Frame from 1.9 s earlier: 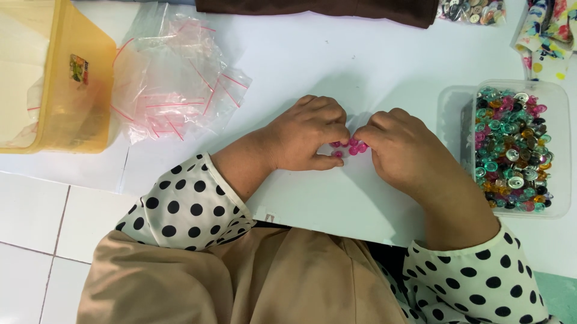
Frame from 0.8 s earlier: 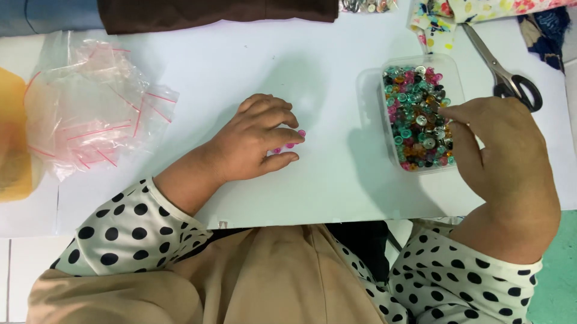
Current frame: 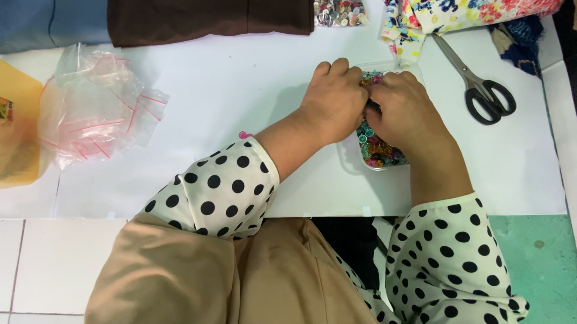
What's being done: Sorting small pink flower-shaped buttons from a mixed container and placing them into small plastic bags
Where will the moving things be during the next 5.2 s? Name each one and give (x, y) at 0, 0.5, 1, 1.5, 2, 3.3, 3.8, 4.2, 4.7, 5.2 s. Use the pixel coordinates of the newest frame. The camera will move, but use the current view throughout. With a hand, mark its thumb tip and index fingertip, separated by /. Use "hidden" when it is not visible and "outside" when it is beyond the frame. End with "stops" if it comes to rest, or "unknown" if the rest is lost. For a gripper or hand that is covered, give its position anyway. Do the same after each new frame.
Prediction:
bunch of pink flower buttons: (245, 136) (245, 136) (245, 136) (251, 139) (259, 138) stops
left hand: (355, 110)/(352, 106) (353, 102)/(350, 106) (238, 99)/(242, 98) (229, 127)/(224, 136) (239, 149)/(239, 125) (248, 148)/(252, 129) (244, 150)/(248, 128) (245, 154)/(246, 130) (246, 152)/(252, 133) (210, 212)/(208, 190)
right hand: (366, 108)/(374, 105) (371, 109)/(374, 104) (238, 116)/(244, 121) (252, 128)/(251, 124) (284, 128)/(262, 119) (289, 126)/(265, 129) (286, 128)/(263, 127) (289, 129)/(266, 132) (284, 128)/(269, 124) (262, 107)/(252, 103)

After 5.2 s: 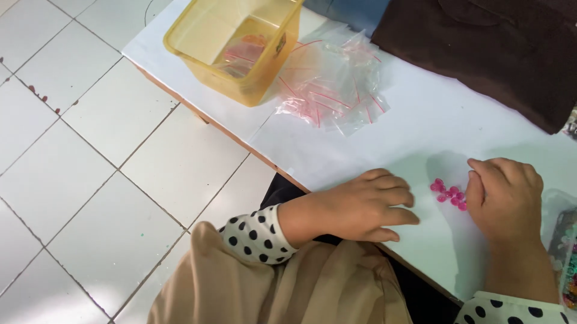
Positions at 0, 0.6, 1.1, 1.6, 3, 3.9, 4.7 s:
small clear zip bag: hidden hidden (307, 109) (440, 164) (501, 181) (490, 180) (480, 168)
left hand: (399, 239)/(414, 221) (313, 160)/(309, 124) (318, 160)/(313, 125) (387, 174)/(400, 137) (499, 189)/(470, 170) (474, 194)/(533, 147) (479, 180)/(504, 152)
right hand: (478, 174)/(471, 164) (315, 112)/(311, 98) (306, 95)/(306, 95) (476, 161)/(470, 161) (475, 180)/(530, 158) (466, 191)/(550, 183) (474, 195)/(487, 170)

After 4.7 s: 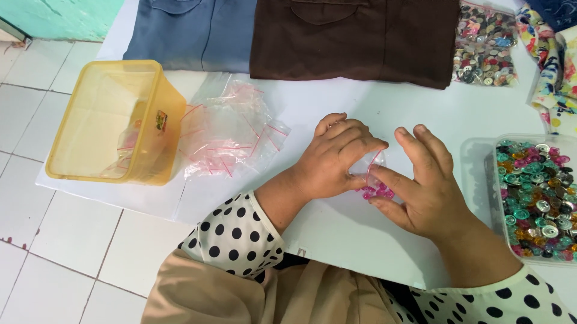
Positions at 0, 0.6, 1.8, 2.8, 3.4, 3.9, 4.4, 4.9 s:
small clear zip bag: (370, 167) (372, 175) (352, 131) (373, 171) (361, 150) (367, 159) (367, 163) (361, 150)
left hand: (382, 174)/(382, 144) (373, 187)/(383, 155) (363, 151)/(358, 108) (377, 193)/(391, 155) (367, 172)/(371, 132) (370, 180)/(380, 142) (372, 185)/(381, 143) (368, 170)/(372, 129)
right hand: (370, 198)/(373, 169) (367, 203)/(372, 162) (389, 199)/(394, 179) (397, 165)/(394, 164) (379, 202)/(388, 184) (392, 174)/(390, 166) (406, 169)/(403, 164) (371, 190)/(371, 180)

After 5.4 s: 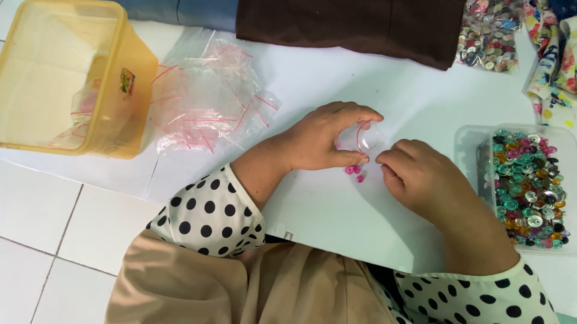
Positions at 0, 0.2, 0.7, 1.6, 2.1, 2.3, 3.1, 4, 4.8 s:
small clear zip bag: (361, 138) (363, 146) (364, 161) (359, 130) (364, 154) (347, 113) (359, 141) (378, 134) (394, 121)
bunch of pink flower buttons: (354, 171) (354, 171) (356, 165) (341, 136) (352, 155) (334, 125) (344, 147) (371, 148) (380, 144)
left hand: (364, 161)/(376, 120) (364, 167)/(380, 130) (363, 182)/(384, 149) (364, 152)/(375, 111) (367, 177)/(385, 139) (359, 136)/(360, 91) (368, 166)/(378, 121) (387, 165)/(379, 106) (376, 147)/(383, 123)
right hand: (386, 161)/(383, 164) (399, 153)/(393, 156) (386, 166)/(383, 160) (366, 168)/(368, 164) (388, 162)/(399, 148) (388, 159)/(385, 154) (406, 155)/(395, 155) (385, 151)/(392, 153) (394, 144)/(405, 121)

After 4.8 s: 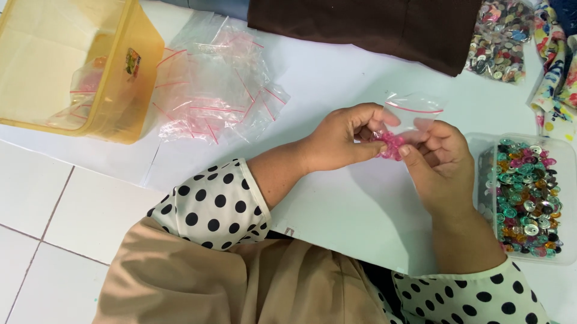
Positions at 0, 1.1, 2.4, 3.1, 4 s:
small clear zip bag: (406, 124) (405, 129) (362, 197) (350, 223) (351, 229)
bunch of pink flower buttons: (390, 146) (388, 151) (361, 186) (350, 213) (353, 216)
left hand: (386, 149)/(396, 125) (385, 137)/(391, 141) (342, 230)/(353, 213) (323, 266)/(344, 243) (323, 259)/(337, 243)
right hand: (403, 148)/(417, 126) (408, 145)/(421, 127) (356, 246)/(358, 219) (332, 287)/(346, 247) (329, 289)/(352, 244)

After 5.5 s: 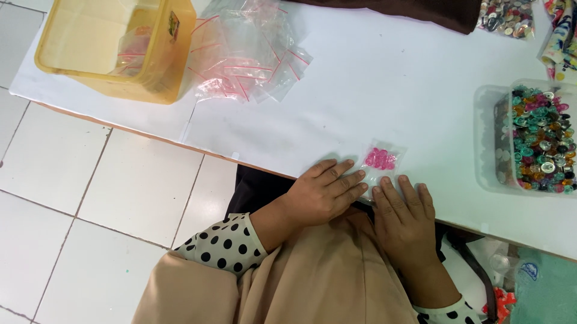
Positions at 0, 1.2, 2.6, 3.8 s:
small clear zip bag: (380, 169) (94, 83) hidden hidden
bunch of pink flower buttons: (380, 159) (99, 94) hidden hidden
left hand: (357, 196)/(366, 185) (78, 61)/(70, 49) (427, 136)/(431, 129) (463, 200)/(509, 147)
right hand: (375, 202)/(374, 189) (158, 34)/(172, 50) (443, 132)/(444, 143) outside/(571, 99)

